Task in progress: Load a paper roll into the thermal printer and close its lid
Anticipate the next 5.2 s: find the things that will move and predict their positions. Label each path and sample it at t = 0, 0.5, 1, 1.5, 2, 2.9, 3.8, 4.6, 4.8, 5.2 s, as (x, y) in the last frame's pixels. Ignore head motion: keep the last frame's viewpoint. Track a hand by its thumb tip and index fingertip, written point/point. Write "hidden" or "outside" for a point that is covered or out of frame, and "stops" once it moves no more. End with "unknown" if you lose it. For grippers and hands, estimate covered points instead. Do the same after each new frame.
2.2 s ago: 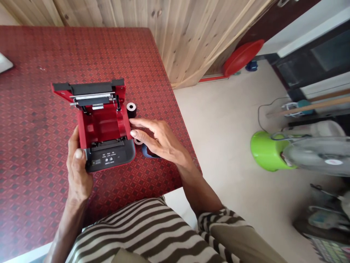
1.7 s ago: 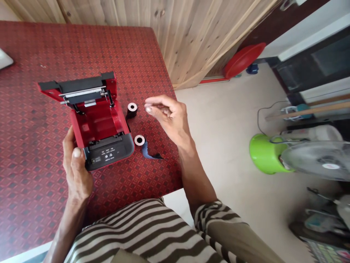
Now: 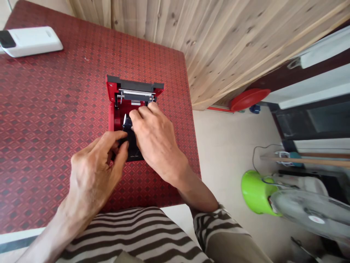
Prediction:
red and black thermal printer: (130, 121) (130, 121) (130, 121) (130, 121) (132, 128) (131, 130) (133, 130) (135, 122) stops
black paper roll with white core: (129, 122) (123, 121) (132, 123) (131, 124) hidden hidden (131, 132) (127, 125) (127, 125) (185, 101)
left hand: (124, 144)/(126, 137) (126, 131)/(124, 135) (125, 128)/(124, 123) (106, 59)/(100, 40) (122, 123)/(109, 97) (111, 142)/(110, 119) (111, 139)/(110, 119) (114, 142)/(112, 122) stops
right hand: (134, 119)/(127, 123) (125, 120)/(124, 126) (128, 143)/(128, 138) (138, 142)/(130, 142) (143, 146)/(136, 146) (161, 157)/(161, 146) (168, 152)/(169, 138) (131, 120)/(126, 125) (133, 125)/(127, 124) (170, 112)/(175, 101)

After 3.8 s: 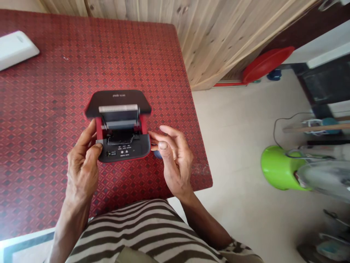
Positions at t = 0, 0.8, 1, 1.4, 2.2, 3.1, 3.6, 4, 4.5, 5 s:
red and black thermal printer: (121, 127) (120, 119) (120, 119) (119, 121) (119, 121) (117, 119) (119, 120) (117, 122) (121, 128) (120, 127)
black paper roll with white core: (120, 129) (116, 123) (115, 123) (167, 85) (148, 110) stops
black paper roll with white core: (157, 151) (157, 151) (157, 151) (157, 151) (155, 142) (115, 123) (116, 123) (116, 124) (121, 129) hidden
left hand: (100, 141)/(95, 120) (101, 144)/(99, 123) (102, 143)/(99, 123) (100, 143)/(97, 123) (101, 144)/(97, 121) (101, 145)/(99, 123) (101, 144)/(99, 123) (85, 122)/(86, 104) (90, 94)/(92, 79) (106, 128)/(102, 110)
right hand: (158, 145)/(159, 130) (119, 117)/(116, 123) (122, 122)/(116, 122) (155, 101)/(160, 88) (158, 143)/(152, 134) (117, 118)/(117, 123) (122, 121)/(109, 124) (124, 136)/(118, 141) (129, 146)/(126, 150) (128, 148)/(124, 152)

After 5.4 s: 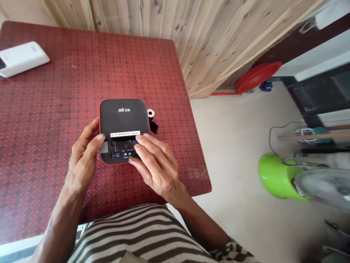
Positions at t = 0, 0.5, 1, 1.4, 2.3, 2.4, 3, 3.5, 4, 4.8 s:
red and black thermal printer: (125, 131) (126, 130) (126, 130) (125, 128) (123, 121) stops
black paper roll with white core: (150, 115) (150, 115) (150, 115) (150, 115) (150, 115) (150, 115) (150, 115) (149, 116) (140, 128) (121, 125)
black paper roll with white core: hidden hidden hidden (125, 126) (122, 125) (137, 129) (155, 150) (151, 158) stops
left hand: (104, 134)/(104, 118) (104, 142)/(101, 126) (104, 142)/(103, 126) (104, 142)/(101, 126) (102, 144)/(102, 130) (102, 144)/(102, 130) (101, 145)/(101, 130) (102, 144)/(101, 130) (103, 144)/(103, 130) (104, 145)/(105, 131)
right hand: (132, 159)/(131, 149) (152, 159)/(152, 147) (149, 159)/(162, 143) (149, 159)/(160, 143) (125, 127)/(120, 125) (136, 134)/(131, 126) (152, 157)/(149, 144) (145, 120)/(142, 109) (133, 143)/(137, 122) (125, 120)/(116, 122)

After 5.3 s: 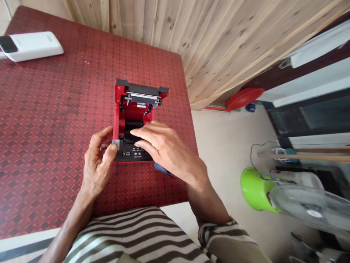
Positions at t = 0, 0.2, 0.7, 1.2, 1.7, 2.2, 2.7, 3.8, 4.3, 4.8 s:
red and black thermal printer: (137, 123) (136, 122) (135, 130) (137, 130) (137, 130) (137, 130) (137, 125) (133, 123) (136, 122) (136, 123)
black paper roll with white core: (133, 128) (135, 126) (140, 129) hidden hidden hidden (140, 128) (174, 111) (165, 118) (165, 118)
black paper roll with white core: (159, 167) (159, 167) (159, 167) (159, 167) (159, 167) (159, 167) (159, 167) (159, 167) (159, 167) (169, 149)
left hand: (115, 143)/(113, 129) (108, 132)/(111, 120) (120, 91)/(116, 84) (121, 128)/(120, 112) (117, 137)/(114, 120) (116, 139)/(115, 122) stops
right hand: (134, 142)/(130, 140) (141, 141)/(134, 144) (143, 150)/(133, 150) (144, 151)/(138, 143) (162, 148)/(161, 138) (170, 145)/(166, 139) (155, 136)/(149, 130) (171, 116)/(174, 109) (161, 126)/(164, 119) (159, 153)/(158, 145)

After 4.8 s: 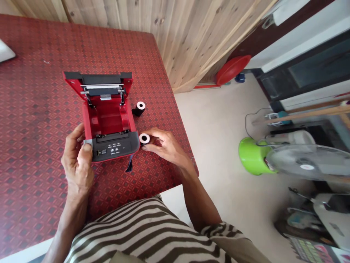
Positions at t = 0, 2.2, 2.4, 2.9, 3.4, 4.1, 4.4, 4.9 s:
red and black thermal printer: (107, 120) (110, 126) (109, 125) (109, 126) (110, 127) (110, 125) (107, 118) (107, 118)
black paper roll with white core: (144, 140) (111, 131) hidden hidden hidden (110, 131) (110, 131) (108, 123)
left hand: (87, 143)/(84, 124) (81, 102)/(78, 91) (91, 123)/(84, 110) (92, 127)/(90, 113) (90, 145)/(84, 130) (90, 142)/(86, 128) stops
right hand: (141, 145)/(139, 137) (117, 139)/(116, 145) (115, 141)/(118, 147) (115, 145)/(118, 146) (131, 150)/(127, 149) (144, 141)/(141, 144) (123, 125)/(114, 125) (108, 118)/(102, 120)

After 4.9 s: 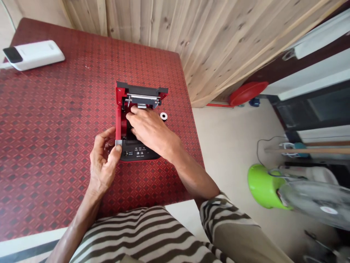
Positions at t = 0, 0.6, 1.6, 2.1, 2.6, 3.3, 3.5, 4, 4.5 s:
red and black thermal printer: (139, 123) (138, 124) (138, 124) (139, 122) (139, 121) (139, 121) (139, 125) (138, 130) (138, 131)
black paper roll with white core: (163, 117) (163, 117) (168, 116) (134, 125) (131, 125) (139, 125) (139, 126) hidden hidden
black paper roll with white core: (132, 126) (186, 140) (161, 148) stops
left hand: (120, 143)/(116, 130) (118, 143)/(116, 131) (117, 144)/(113, 129) (120, 144)/(116, 129) (120, 145)/(117, 129) (102, 69)/(111, 75) (120, 80)/(122, 77) (132, 131)/(122, 109) (121, 138)/(117, 118)
right hand: (134, 123)/(128, 123) (175, 147)/(181, 136) (162, 119)/(163, 113) (138, 125)/(131, 127) (138, 120)/(131, 125) (144, 140)/(137, 143) (149, 142)/(142, 149) (149, 145)/(143, 148) (166, 147)/(165, 137)

